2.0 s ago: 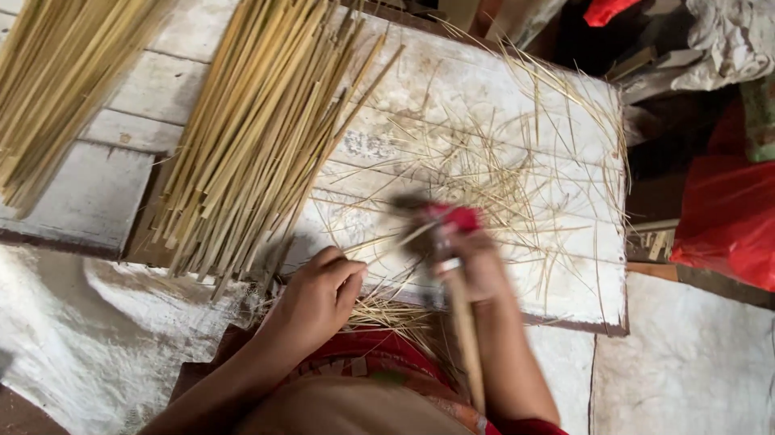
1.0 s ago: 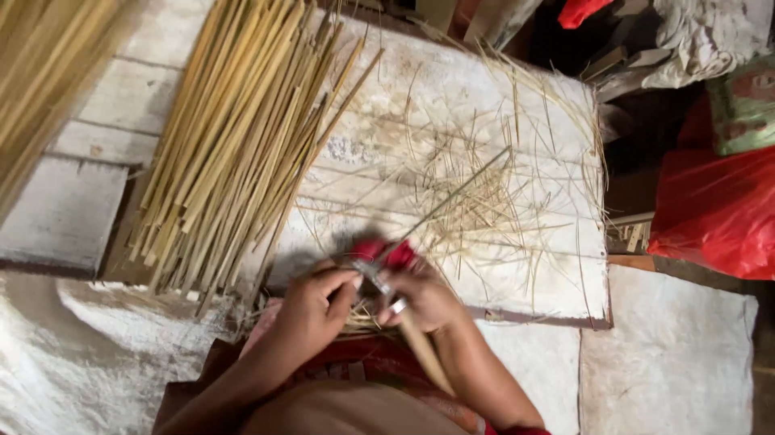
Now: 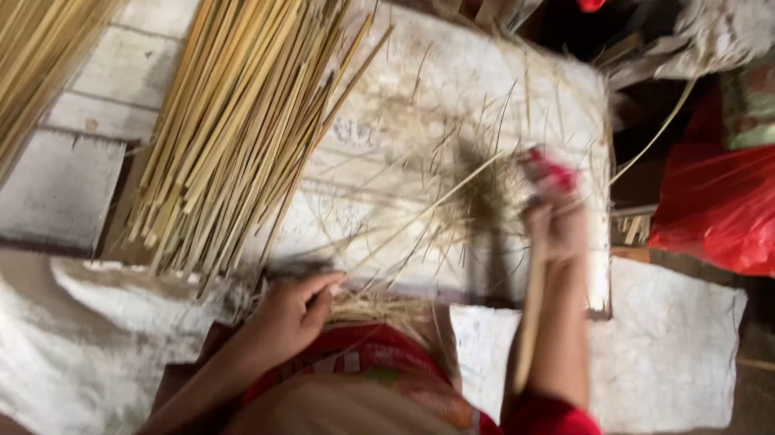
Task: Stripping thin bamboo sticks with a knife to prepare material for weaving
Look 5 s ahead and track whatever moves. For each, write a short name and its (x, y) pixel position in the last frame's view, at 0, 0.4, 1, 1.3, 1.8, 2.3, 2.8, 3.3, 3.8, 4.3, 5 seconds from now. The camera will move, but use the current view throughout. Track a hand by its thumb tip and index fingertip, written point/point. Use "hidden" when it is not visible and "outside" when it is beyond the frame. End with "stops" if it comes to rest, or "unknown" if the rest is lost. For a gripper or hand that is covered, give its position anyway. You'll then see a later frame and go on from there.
knife with long wooden handle: (535, 268) (508, 284) (509, 279) (413, 316) (419, 319) (440, 312) (455, 295) (428, 315) (484, 303) (466, 305) (438, 317)
thin bamboo stick: (424, 213) (417, 243) (415, 246) (420, 204) (419, 221) (361, 257) (342, 276) (352, 286) (350, 116) (281, 198) (358, 257)
left hand: (337, 293)/(350, 272) (339, 304)/(358, 285) (332, 306)/(350, 305) (340, 279)/(347, 266) (337, 276)/(345, 271) (341, 287)/(340, 258) (343, 286)/(348, 281) (353, 289)/(355, 293) (344, 169)/(380, 169) (314, 204)/(329, 190) (349, 271)/(350, 266)
right hand: (536, 186)/(524, 164) (490, 199)/(475, 189) (493, 198)/(485, 180) (396, 279)/(391, 265) (404, 257)/(397, 225) (416, 239)/(410, 228) (429, 237)/(417, 223) (401, 259)/(393, 250) (483, 231)/(466, 208) (493, 212)/(445, 208) (410, 239)/(394, 230)

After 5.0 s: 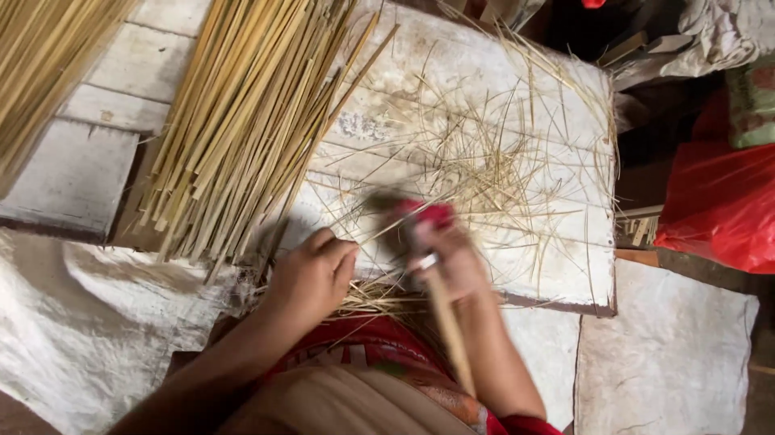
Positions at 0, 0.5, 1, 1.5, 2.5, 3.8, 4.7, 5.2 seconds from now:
knife with long wooden handle: (441, 302) (472, 293) (412, 311) (411, 305) (480, 264) (448, 287) (435, 288) (441, 287)
thin bamboo stick: (363, 243) (381, 249) (389, 244) (378, 239) (388, 245) (368, 251) (315, 275) (301, 289)
left hand: (354, 257)/(355, 252) (351, 276)/(355, 270) (359, 270)/(358, 282) (347, 274)/(355, 256) (356, 272)/(368, 260) (335, 282)/(341, 268) (341, 265)/(340, 265) (345, 265)/(341, 268)
right hand: (414, 226)/(399, 217) (451, 219)/(445, 198) (404, 259)/(401, 237) (398, 251)/(398, 233) (470, 188)/(461, 170) (419, 234)/(409, 212) (408, 236)/(402, 224) (422, 230)/(419, 220)

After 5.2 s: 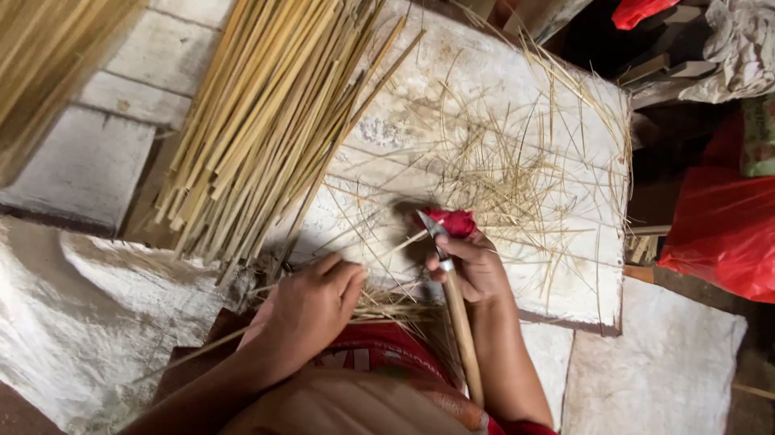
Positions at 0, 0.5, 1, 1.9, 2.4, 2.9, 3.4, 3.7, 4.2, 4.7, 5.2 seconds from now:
knife with long wooden handle: (455, 302) (469, 302) (442, 302) (410, 303) (521, 266) (383, 182) (294, 169) (338, 189) (477, 301) (496, 300) (522, 281)
thin bamboo stick: (315, 296) (329, 282) (396, 232) (325, 262) (412, 229) (198, 47) (15, 14) hidden hidden hidden hidden
thin bamboo stick: hidden hidden hidden hidden hidden hidden hidden hidden (324, 115) (438, 236) (446, 227)
left hand: (363, 275)/(357, 278) (362, 272)/(361, 266) (335, 275)/(340, 275) (355, 247)/(354, 244) (308, 279)/(311, 270) (137, 182)/(133, 176) (34, 122)/(13, 122) (62, 120)/(21, 116) (318, 203)/(317, 205) (370, 273)/(376, 262) (366, 278)/(370, 268)
right hand: (439, 243)/(436, 232) (455, 231)/(453, 221) (414, 246)/(411, 218) (384, 240)/(375, 232) (532, 189)/(524, 164) (327, 75)/(310, 46) (181, 66)/(168, 48) (274, 114)/(251, 80) (469, 236)/(462, 221) (489, 227)/(480, 211) (508, 205)/(503, 193)

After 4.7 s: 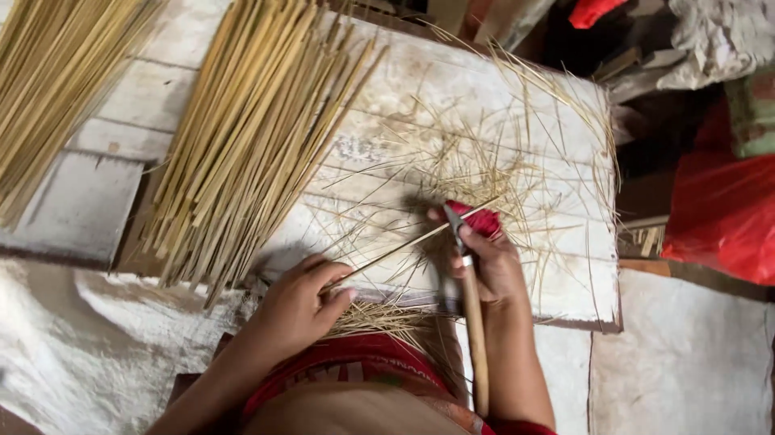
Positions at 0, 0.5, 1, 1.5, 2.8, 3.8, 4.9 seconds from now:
knife with long wooden handle: (472, 302) (496, 281) (481, 293) (417, 321) (525, 275) (483, 279) (489, 288)
thin bamboo stick: (409, 244) (415, 234) (416, 236) (413, 229) (420, 237) (404, 231) (407, 241)
left hand: (346, 285)/(351, 274) (340, 290)/(345, 280) (347, 285)/(353, 278) (350, 280)/(354, 280) (337, 294)/(340, 291) (330, 287)/(327, 286) (334, 294)/(324, 296)
right hand: (459, 230)/(449, 216) (474, 207)/(470, 196) (460, 217)/(452, 209) (390, 260)/(379, 253) (510, 188)/(507, 181) (453, 202)/(450, 198) (467, 215)/(463, 205)

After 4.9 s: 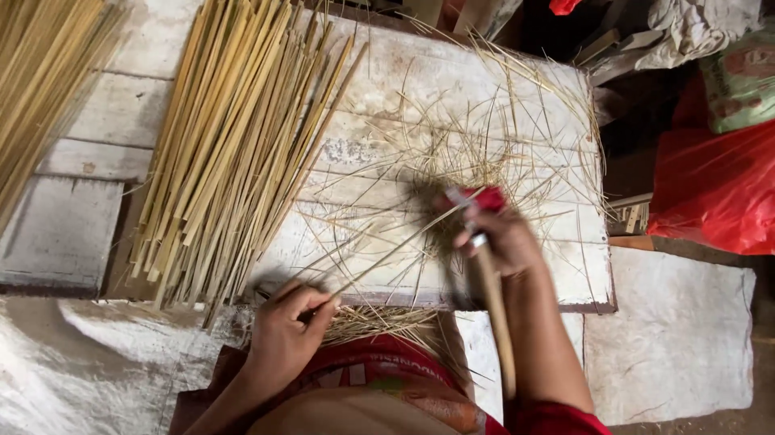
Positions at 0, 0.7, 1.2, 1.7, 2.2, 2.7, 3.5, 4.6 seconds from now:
knife with long wooden handle: (490, 284) (457, 304) (476, 298) (404, 326) (409, 320) (441, 313) (483, 309) (451, 313)
thin bamboo stick: (406, 243) (404, 242) (393, 253) (306, 318) (310, 311) (314, 313) (313, 185) (376, 262)
left hand: (335, 303)/(326, 305) (331, 284)/(328, 287) (332, 298)/(328, 280) (350, 287)/(353, 279) (351, 285)/(352, 280) (355, 290)/(355, 290) (301, 187)/(314, 176) (360, 279)/(360, 269)
right hand: (464, 212)/(459, 202) (431, 240)/(421, 210) (447, 233)/(431, 217) (381, 275)/(369, 257) (384, 276)/(380, 270) (416, 254)/(409, 248) (500, 221)/(457, 218) (427, 244)/(417, 238)

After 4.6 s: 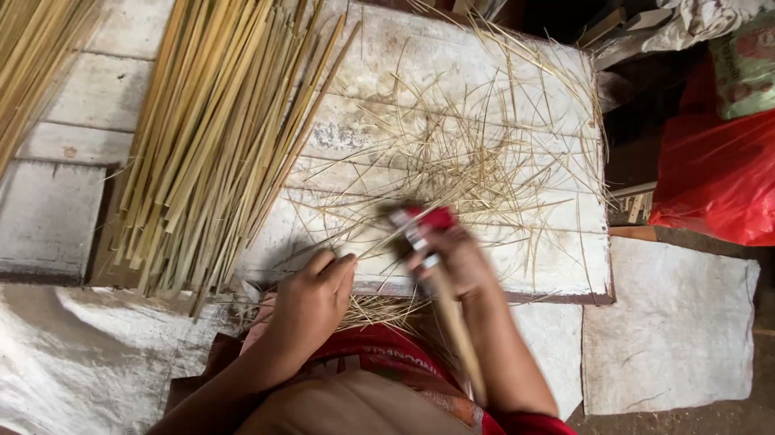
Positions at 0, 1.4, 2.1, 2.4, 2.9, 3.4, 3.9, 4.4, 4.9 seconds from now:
knife with long wooden handle: (446, 302) (456, 279) (406, 307) (491, 255) (460, 279) (455, 286) (429, 302) (407, 301) (408, 302)
thin bamboo stick: (369, 250) (372, 241) (358, 257) (370, 229) (372, 225) (368, 232) (367, 242) (321, 282) (301, 291)
left hand: (353, 267)/(354, 256) (335, 282)/(336, 287) (344, 277)/(355, 276) (339, 276)/(346, 268) (338, 272)/(341, 264) (333, 267)/(333, 266) (335, 264)/(331, 264) (340, 275)/(346, 258) (338, 270)/(339, 264)
right hand: (422, 232)/(412, 225) (423, 213)/(420, 206) (383, 252)/(381, 243) (464, 183)/(450, 162) (428, 206)/(412, 175) (425, 213)/(416, 180) (401, 235)/(392, 206) (381, 244)/(374, 239) (377, 252)/(370, 238)

